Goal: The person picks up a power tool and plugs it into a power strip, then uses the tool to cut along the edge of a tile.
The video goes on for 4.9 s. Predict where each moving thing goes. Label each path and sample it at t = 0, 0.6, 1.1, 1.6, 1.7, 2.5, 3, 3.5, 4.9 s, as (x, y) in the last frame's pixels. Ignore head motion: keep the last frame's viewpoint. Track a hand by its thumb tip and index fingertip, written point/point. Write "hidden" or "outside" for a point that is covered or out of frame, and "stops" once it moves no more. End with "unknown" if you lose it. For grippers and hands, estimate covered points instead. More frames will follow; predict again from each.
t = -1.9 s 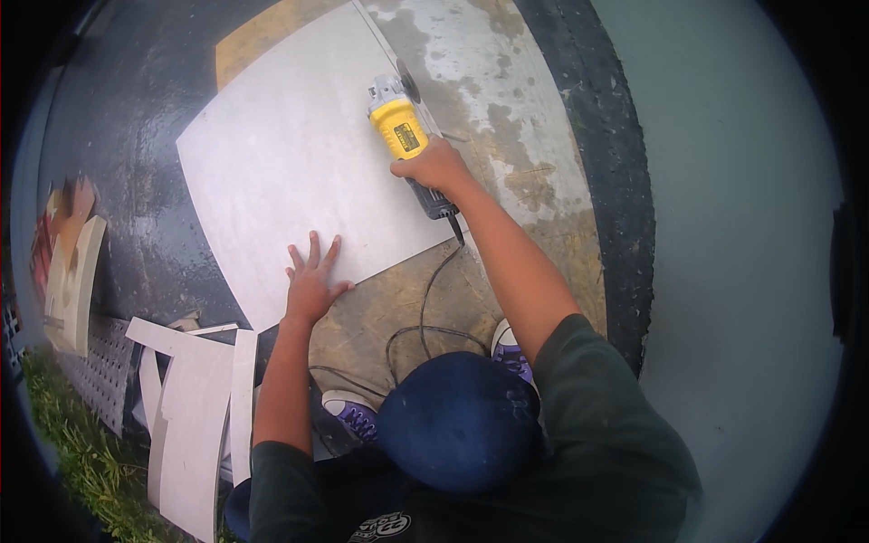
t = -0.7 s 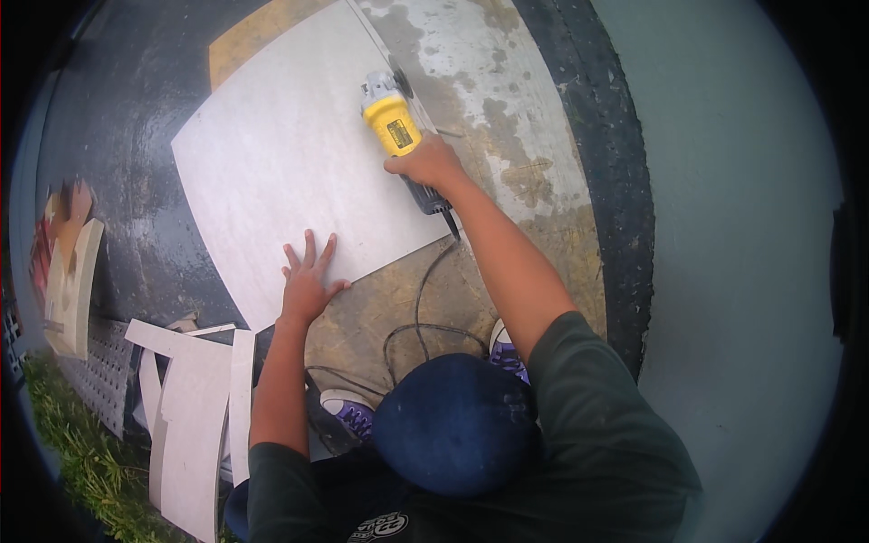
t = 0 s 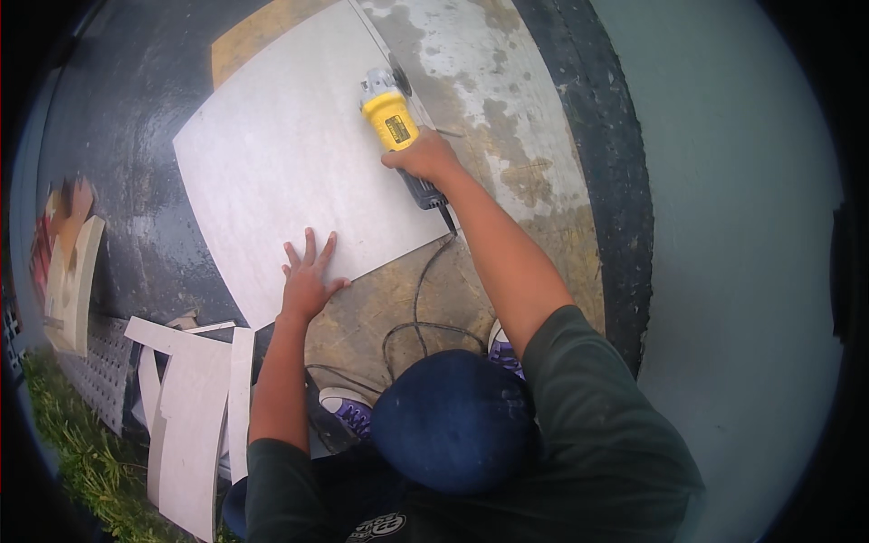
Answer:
yellow corded angle grinder: (395, 130) (408, 148) (401, 138) (405, 149) (410, 155) (408, 153) (417, 171) (427, 187) (431, 197)
right hand: (385, 163)/(412, 143) (399, 183)/(425, 161) (392, 171)/(418, 154) (396, 185)/(424, 159) (399, 191)/(427, 164) (398, 189)/(427, 166) (408, 207)/(433, 182) (421, 222)/(442, 200) (424, 232)/(446, 207)

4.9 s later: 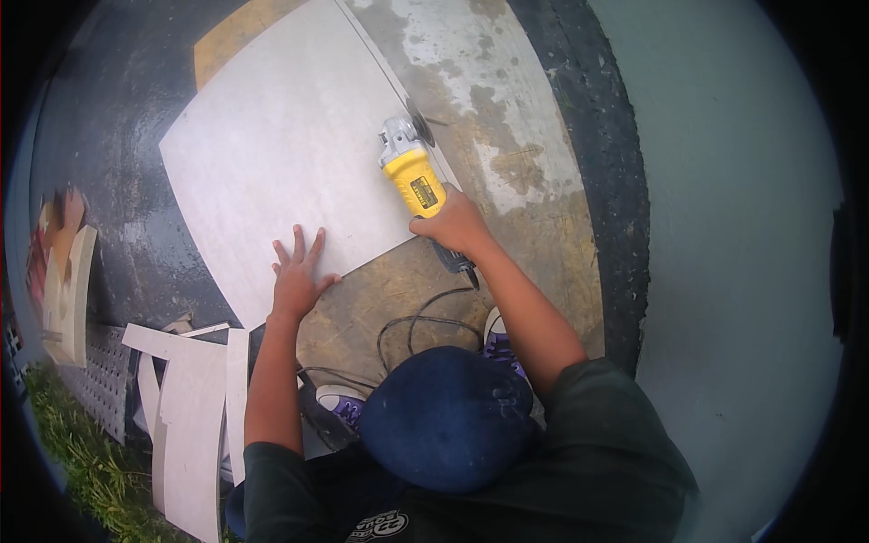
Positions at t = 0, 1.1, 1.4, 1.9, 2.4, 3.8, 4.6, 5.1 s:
yellow corded angle grinder: (420, 189) (418, 188) (415, 185) (429, 212) (422, 199) (441, 240) (454, 265) (456, 271)
right hand: (413, 224)/(435, 198) (412, 226)/(436, 200) (408, 221)/(431, 195) (421, 250)/(446, 221) (416, 238)/(440, 212) (435, 280)/(460, 247) (450, 305)/(473, 277) (451, 309)/(475, 280)

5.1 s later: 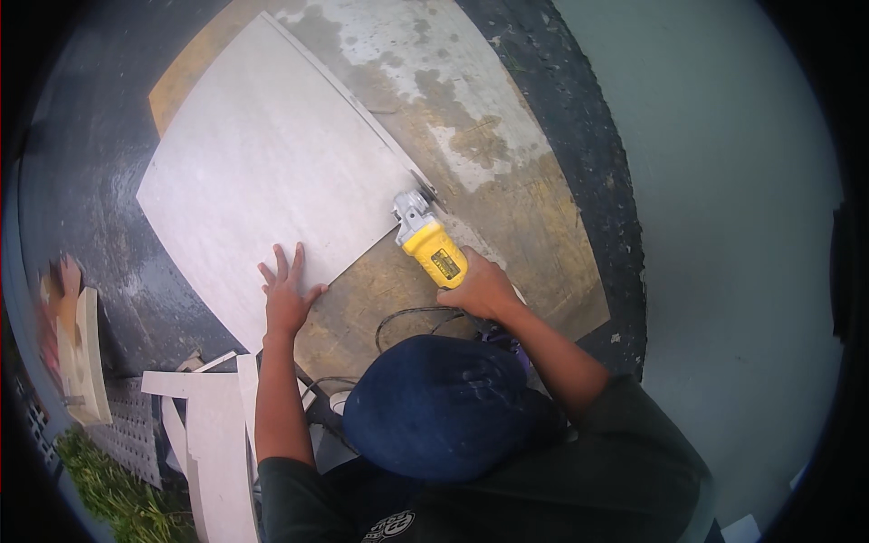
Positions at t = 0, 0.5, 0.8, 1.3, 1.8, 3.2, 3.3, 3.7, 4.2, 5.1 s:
yellow corded angle grinder: (439, 258) (438, 257) (419, 233) (396, 203) (399, 208) (420, 232) (415, 224) (410, 220) (425, 239) (430, 240)
right hand: (440, 297)/(461, 263) (441, 297)/(460, 263) (422, 274)/(440, 237) (397, 245)/(418, 211) (400, 251)/(422, 214) (423, 273)/(442, 235) (418, 267)/(437, 231) (411, 262)/(432, 227) (427, 279)/(445, 240) (432, 282)/(450, 247)

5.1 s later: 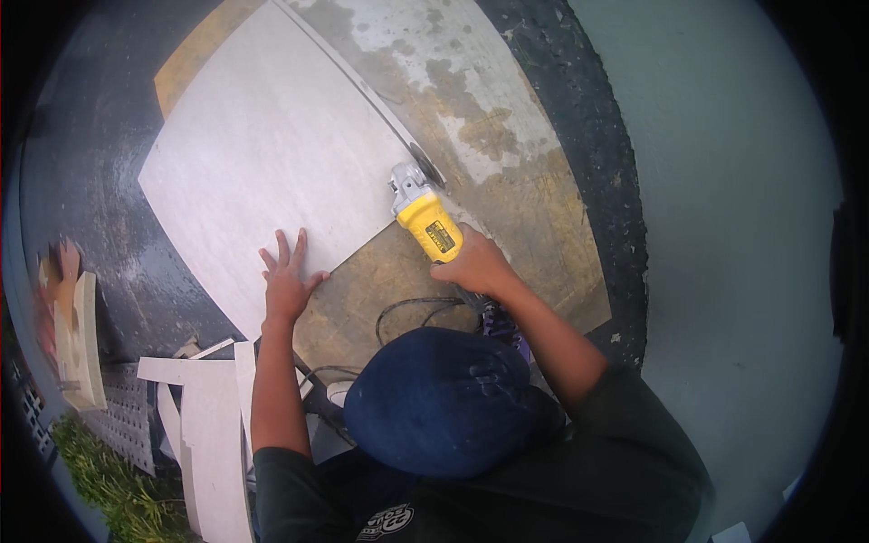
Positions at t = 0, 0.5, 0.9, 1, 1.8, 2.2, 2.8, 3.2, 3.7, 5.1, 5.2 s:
yellow corded angle grinder: (434, 231) (426, 224) (435, 239) (436, 240) (437, 232) (455, 239) (471, 241) (488, 238) (492, 237) (477, 217) (479, 214)
large off-white square tile: (273, 159) (273, 159) (273, 159) (273, 159) (273, 159) (273, 159) (273, 159) (273, 159) (269, 169) (293, 169) (295, 171)
right hand: (435, 273)/(455, 239) (430, 265)/(448, 230) (436, 278)/(454, 244) (437, 280)/(456, 246) (435, 270)/(452, 236) (449, 278)/(464, 243) (467, 280)/(480, 239) (484, 275)/(496, 241) (484, 281)/(494, 248) (463, 263)/(475, 233) (466, 256)/(478, 229)

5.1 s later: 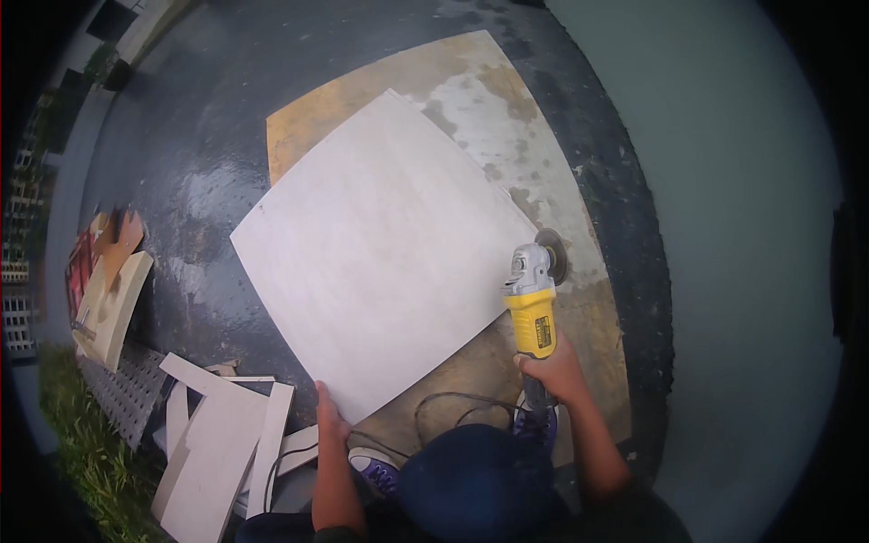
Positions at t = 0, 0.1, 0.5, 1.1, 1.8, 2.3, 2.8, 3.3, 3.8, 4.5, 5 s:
yellow corded angle grinder: (534, 323) (536, 321) (553, 298) (595, 270) (604, 253) (627, 287) (624, 295) (619, 318) (610, 326) (604, 310) (595, 275)
large off-white square tile: (383, 250) (384, 252) (386, 259) (393, 261) (393, 260) (415, 261) (397, 257) (408, 253) (411, 254) (417, 249) (420, 233)
left hand: (318, 380)/(337, 375) (324, 383)/(341, 377) (314, 388)/(331, 378) (310, 387)/(328, 380) (305, 388)/(323, 387) (313, 390)/(333, 392) (303, 377)/(320, 378) (314, 375)/(329, 374) (325, 376)/(330, 387) (320, 371)/(333, 401) (307, 370)/(302, 386)
right hand: (516, 359)/(530, 337) (519, 354)/(532, 334) (524, 329)/(537, 311) (567, 291)/(576, 279) (581, 276)/(582, 264) (603, 316)/(605, 299) (599, 321)/(606, 294) (594, 351)/(605, 322) (588, 355)/(600, 330) (582, 339)/(598, 311) (575, 307)/(586, 275)

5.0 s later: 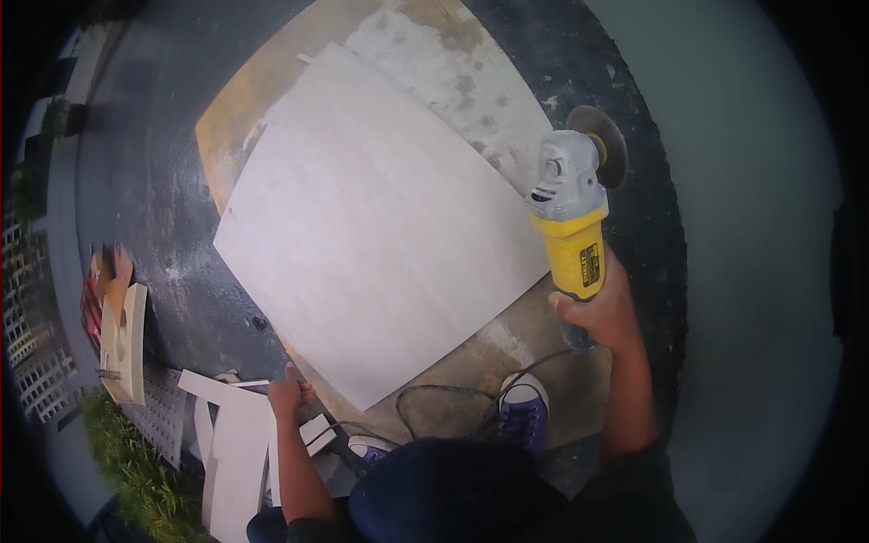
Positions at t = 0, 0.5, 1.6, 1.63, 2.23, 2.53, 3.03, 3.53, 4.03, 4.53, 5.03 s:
yellow corded angle grinder: (574, 248) (379, 99) (315, 71) (315, 71) (316, 72) (322, 76) (340, 87) (366, 109) (401, 137) (435, 172) (476, 211)
left hand: (288, 370)/(289, 384) (378, 290)/(319, 233) (381, 298)/(319, 242) (381, 298)/(320, 242) (380, 299)/(320, 242) (381, 298)/(321, 240) (379, 297)/(320, 240) (377, 294)/(319, 237) (379, 290)/(318, 234) (377, 288)/(318, 235) (371, 284)/(320, 238)
right hand: (546, 295)/(562, 247) (385, 144)/(406, 110) (317, 105)/(342, 81) (317, 105)/(342, 81) (318, 106)/(343, 83) (325, 109)/(351, 89) (344, 125)/(368, 101) (373, 150)/(398, 120) (411, 181)/(432, 148) (446, 219)/(463, 179) (486, 257)/(498, 221)

